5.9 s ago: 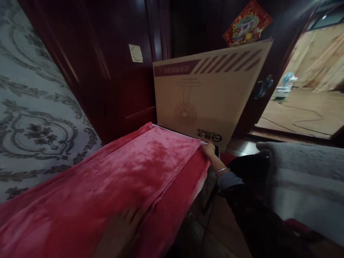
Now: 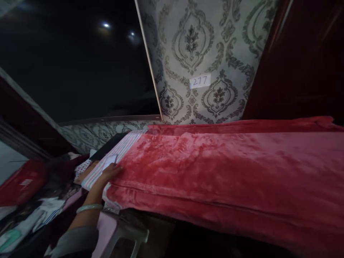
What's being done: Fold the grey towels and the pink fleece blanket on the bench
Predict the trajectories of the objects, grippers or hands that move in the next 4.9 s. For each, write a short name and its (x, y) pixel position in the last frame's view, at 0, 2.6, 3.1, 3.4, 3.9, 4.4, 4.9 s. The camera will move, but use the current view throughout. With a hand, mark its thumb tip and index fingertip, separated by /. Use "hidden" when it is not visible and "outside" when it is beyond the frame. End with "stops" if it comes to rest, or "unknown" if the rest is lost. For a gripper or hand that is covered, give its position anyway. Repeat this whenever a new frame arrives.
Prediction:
pink fleece blanket: (226, 171) hidden hidden (197, 162) (203, 155) (206, 159) (212, 167)

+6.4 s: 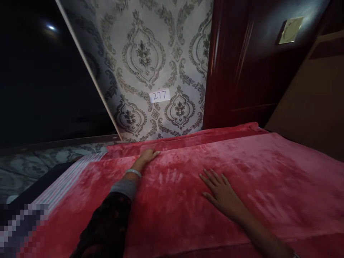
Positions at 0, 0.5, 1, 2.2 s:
pink fleece blanket: (191, 193) (183, 183) (192, 175) (196, 171)
right hand: (202, 192)/(199, 175) (202, 192)/(198, 174) (252, 160)/(253, 150) (261, 135)/(262, 131)

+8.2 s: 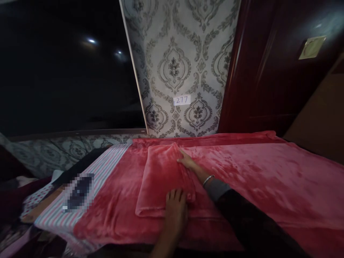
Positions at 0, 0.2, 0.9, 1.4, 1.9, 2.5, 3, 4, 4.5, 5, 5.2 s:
pink fleece blanket: (215, 181) (216, 180) (224, 180) (227, 182) (220, 180) (217, 178) (216, 178) (214, 175) (227, 179) stops
left hand: (180, 202)/(186, 193) (180, 199)/(188, 190) (197, 206)/(204, 198) (202, 218)/(207, 202) (167, 154)/(166, 147) (172, 154)/(171, 148) (159, 151)/(157, 149) (172, 155)/(170, 147) (169, 159)/(168, 154) (172, 187)/(172, 174) (174, 192)/(174, 178)
right hand: (177, 159)/(175, 150) (184, 157)/(181, 147) (194, 161)/(191, 152) (192, 157)/(191, 147) (190, 149)/(191, 144) (182, 153)/(184, 145) (187, 152)/(189, 147) (184, 155)/(186, 147) (187, 158)/(188, 150) (198, 185)/(197, 171) (204, 188)/(203, 173)

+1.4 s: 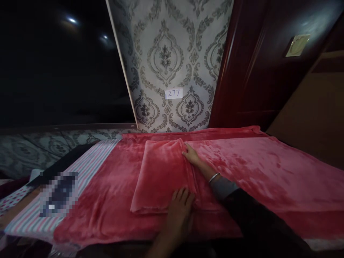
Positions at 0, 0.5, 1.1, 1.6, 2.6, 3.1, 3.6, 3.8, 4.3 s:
pink fleece blanket: (215, 176) (209, 174) (205, 172) (205, 173) (203, 169) (215, 173) (215, 173) (215, 173) (220, 174)
left hand: (190, 212)/(196, 196) (157, 150)/(156, 143) (163, 150)/(161, 144) (150, 147)/(148, 145) (163, 151)/(160, 143) (160, 155)/(159, 150) (162, 184)/(162, 170) (163, 189)/(164, 174) (166, 200)/(167, 183)
right hand: (182, 153)/(181, 143) (181, 145)/(182, 140) (173, 149)/(175, 141) (178, 148)/(180, 142) (175, 151)/(177, 142) (177, 153)/(179, 146) (188, 180)/(187, 166) (193, 183)/(193, 168) (194, 182)/(190, 173)

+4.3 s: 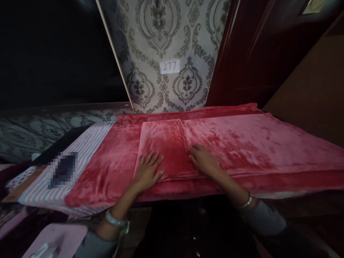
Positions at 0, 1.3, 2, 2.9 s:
pink fleece blanket: (212, 147) (209, 150) (206, 153) (207, 152)
left hand: (162, 171)/(163, 157) (180, 121)/(178, 118) (180, 120)/(179, 122) (162, 128)/(159, 123)
right hand: (188, 155)/(185, 148) (175, 175)/(174, 157) (177, 180)/(175, 160) (172, 147)/(175, 136)

